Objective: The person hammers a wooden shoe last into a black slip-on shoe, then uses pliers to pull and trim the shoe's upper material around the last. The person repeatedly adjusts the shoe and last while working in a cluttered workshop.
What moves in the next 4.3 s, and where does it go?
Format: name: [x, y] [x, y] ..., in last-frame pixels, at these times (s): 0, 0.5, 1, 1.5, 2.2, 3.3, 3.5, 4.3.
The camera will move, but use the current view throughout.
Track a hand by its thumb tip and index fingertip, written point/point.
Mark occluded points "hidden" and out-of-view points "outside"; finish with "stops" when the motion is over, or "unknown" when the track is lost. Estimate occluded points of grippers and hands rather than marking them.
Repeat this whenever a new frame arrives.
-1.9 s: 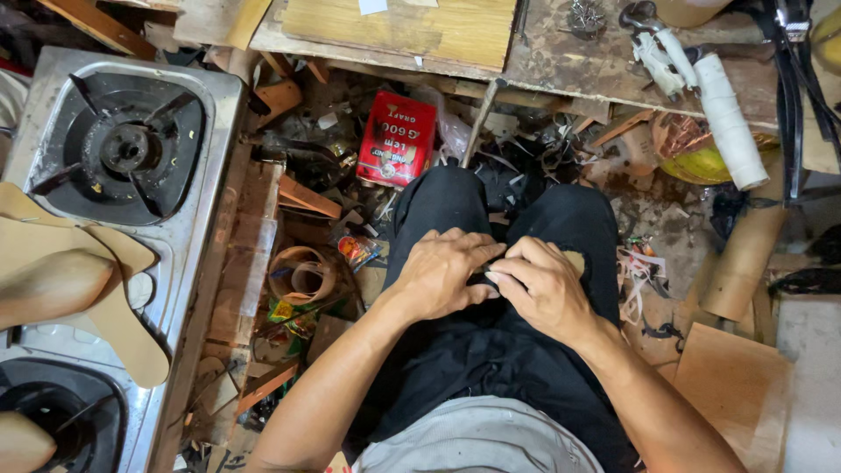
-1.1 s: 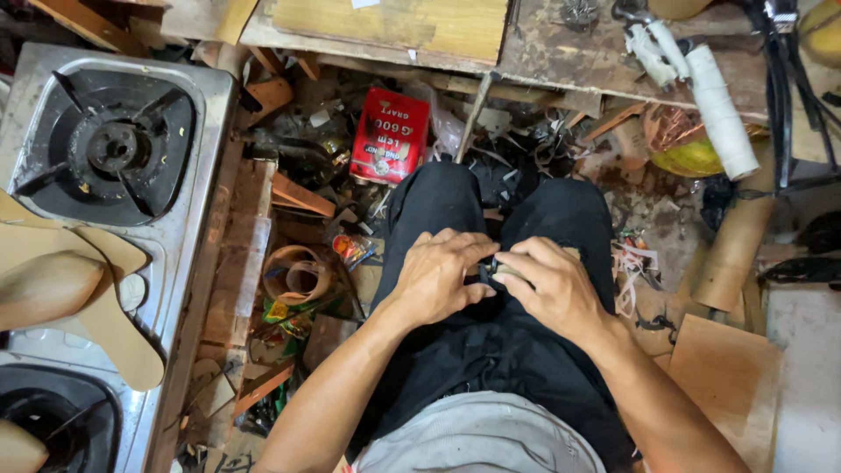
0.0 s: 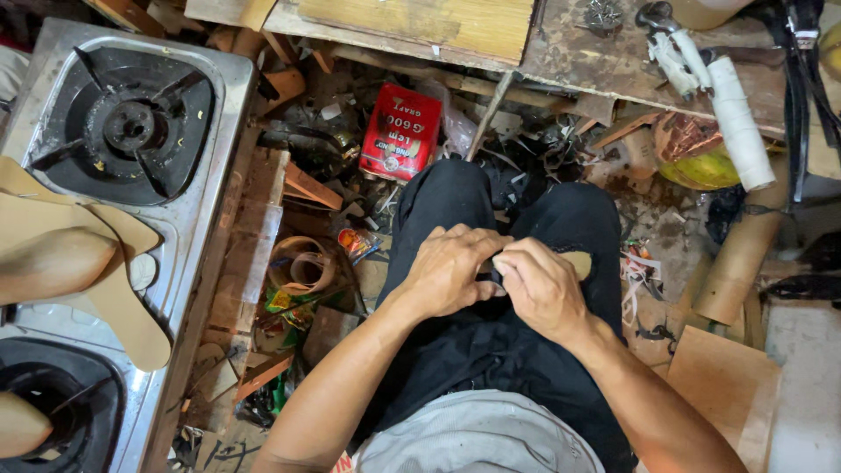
black mesh shoe on a last: [506, 267] [509, 269] [508, 274] [508, 270] [519, 270] [523, 246] stops
hammer with white-wrapped handle: [735, 108] [735, 108] [735, 108] [735, 108] [735, 108] [611, 226] [581, 270] [530, 283]
left hand: [496, 293]/[506, 243] [498, 292]/[506, 245] [491, 293]/[503, 247] [491, 291]/[505, 245] [481, 287]/[505, 243] [488, 264]/[500, 218] [490, 264]/[500, 219] [490, 270]/[501, 209]
right hand: [505, 264]/[504, 260] [508, 273]/[510, 265] [503, 272]/[508, 265] [500, 265]/[500, 258] [500, 296]/[496, 279] [602, 253]/[622, 225] [570, 288]/[596, 266] [526, 311]/[536, 275]

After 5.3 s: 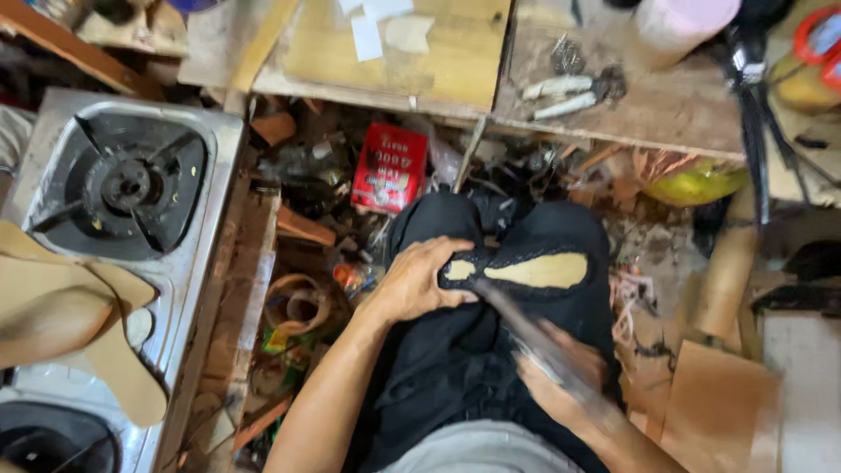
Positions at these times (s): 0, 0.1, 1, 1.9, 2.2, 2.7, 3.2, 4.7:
hammer with white-wrapped handle: [552, 361] [529, 325] [587, 308] [595, 272] [624, 245] [606, 238] [617, 239] [605, 320]
tan cardboard strip: [264, 42] [264, 42] [253, 30] [506, 300] [531, 272] [521, 272] [524, 267] [514, 269]
left hand: [470, 303]/[468, 248] [470, 304]/[471, 249] [256, 77]/[247, 69] [450, 280]/[447, 283] [442, 267]/[448, 242] [464, 272]/[456, 245] [471, 265]/[459, 245] [468, 276]/[459, 240]
right hand: [521, 361]/[538, 336] [518, 345]/[522, 328] [569, 318]/[587, 284] [555, 304]/[577, 277] [586, 269]/[609, 238] [573, 265]/[594, 232] [584, 261]/[609, 236] [585, 339]/[611, 310]

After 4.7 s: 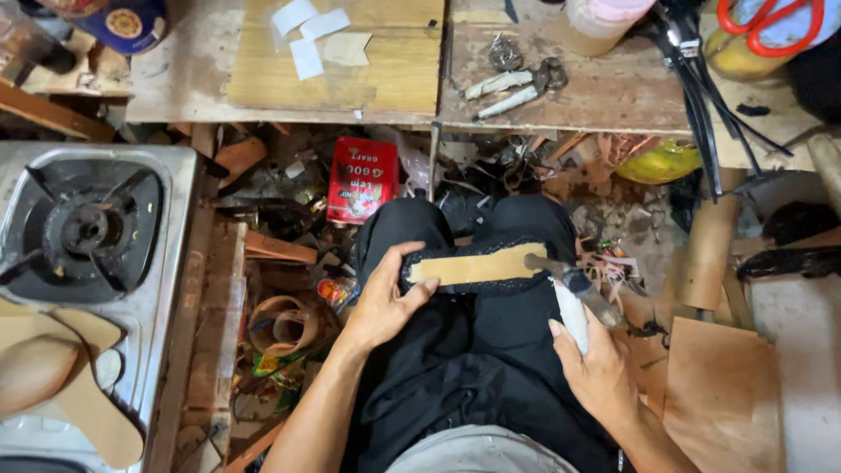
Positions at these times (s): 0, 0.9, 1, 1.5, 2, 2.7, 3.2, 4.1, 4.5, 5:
hammer with white-wrapped handle: [572, 309] [538, 359] [481, 314] [497, 315] [583, 353] [674, 367] [506, 311] [539, 314] [630, 210] [641, 130]
tan cardboard strip: [478, 268] [482, 269] [488, 269] [488, 269] [478, 275] [486, 272] [484, 269] [480, 269] [521, 260] hidden
left hand: [434, 280]/[422, 245] [437, 293]/[425, 250] [439, 292]/[425, 244] [443, 300]/[425, 240] [443, 288]/[428, 253] [424, 270]/[425, 252] [424, 268]/[426, 248] [436, 267]/[431, 245] [502, 304]/[510, 247] [472, 299]/[468, 243]
right hand: [558, 329]/[581, 298] [500, 350]/[498, 351] [477, 328]/[483, 308] [494, 346]/[501, 329] [541, 349]/[540, 349] [624, 376]/[633, 337] [506, 336]/[517, 302] [524, 337]/[537, 318] [614, 229]/[648, 188] [597, 186]/[620, 146]

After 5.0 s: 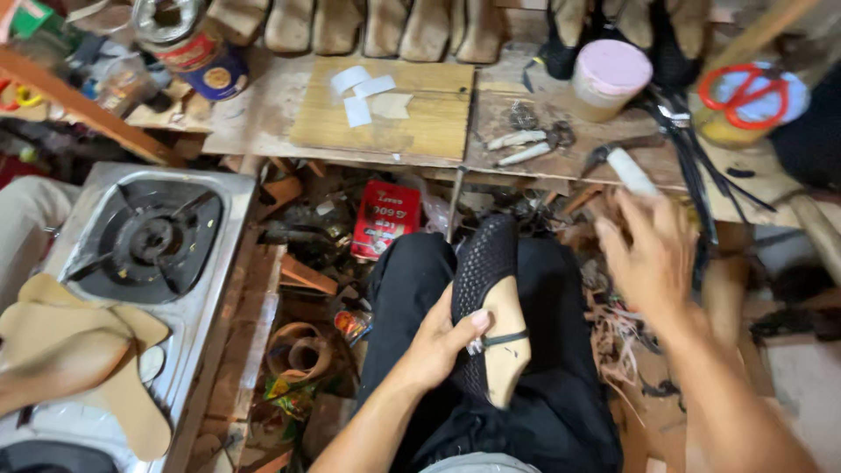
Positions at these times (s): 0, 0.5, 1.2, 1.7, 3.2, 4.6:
black mesh shoe on a last: [490, 309] [471, 345] [471, 348] [476, 350] [493, 96] [531, 22]
wooden shoe last: [480, 32] [480, 32] [480, 32] [480, 32] [480, 32] outside
left hand: [487, 314]/[485, 270] [412, 273]/[472, 264] [420, 286]/[484, 290] [429, 294]/[493, 308] [515, 136]/[466, 89] [514, 52]/outside
right hand: [601, 227]/[619, 193] [488, 414]/[509, 347] [498, 431]/[503, 352] [499, 419]/[502, 345] [517, 329]/[514, 309] [523, 308]/[518, 301]

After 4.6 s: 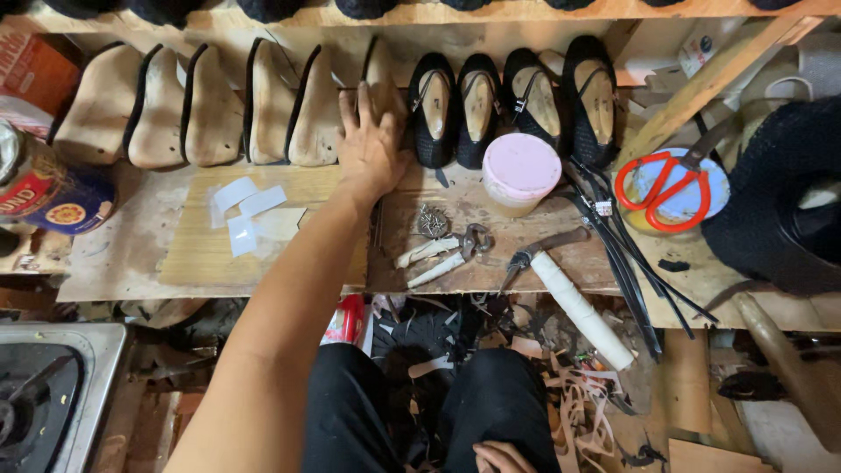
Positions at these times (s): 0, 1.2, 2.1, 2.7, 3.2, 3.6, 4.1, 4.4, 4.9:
wooden shoe last: [382, 95] outside [442, 452] [433, 427] [436, 431] [435, 429] [437, 431] [435, 429] [443, 431]
black mesh shoe upper: [778, 184] [778, 184] [778, 184] [778, 184] [813, 177] [813, 175] outside [823, 187] [824, 170]
left hand: [413, 152]/[397, 94] outside/[330, 431] [391, 459]/[369, 398] [394, 452]/[374, 395] [394, 457]/[378, 397] [390, 458]/[375, 397] [392, 459]/[376, 401] [389, 459]/[376, 401] [409, 449]/[388, 387]
right hand: [467, 433]/[462, 422] outside/[446, 464] [468, 470]/[484, 426] [583, 413]/[597, 380] [777, 296]/[817, 251] [755, 286]/[780, 267] outside outside outside

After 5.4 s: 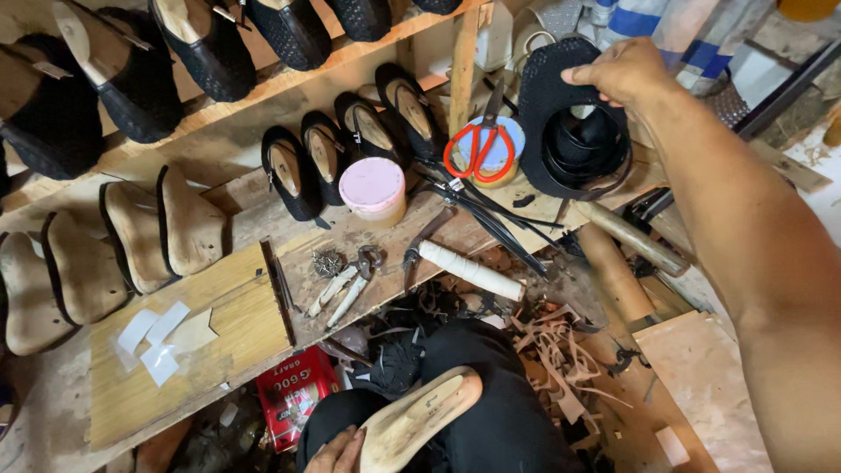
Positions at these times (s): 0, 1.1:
black mesh shoe upper: [559, 89] [576, 98]
left hand: [369, 425]/[369, 406] [400, 453]/[354, 412]
right hand: [541, 68]/[577, 68] [578, 42]/[600, 68]

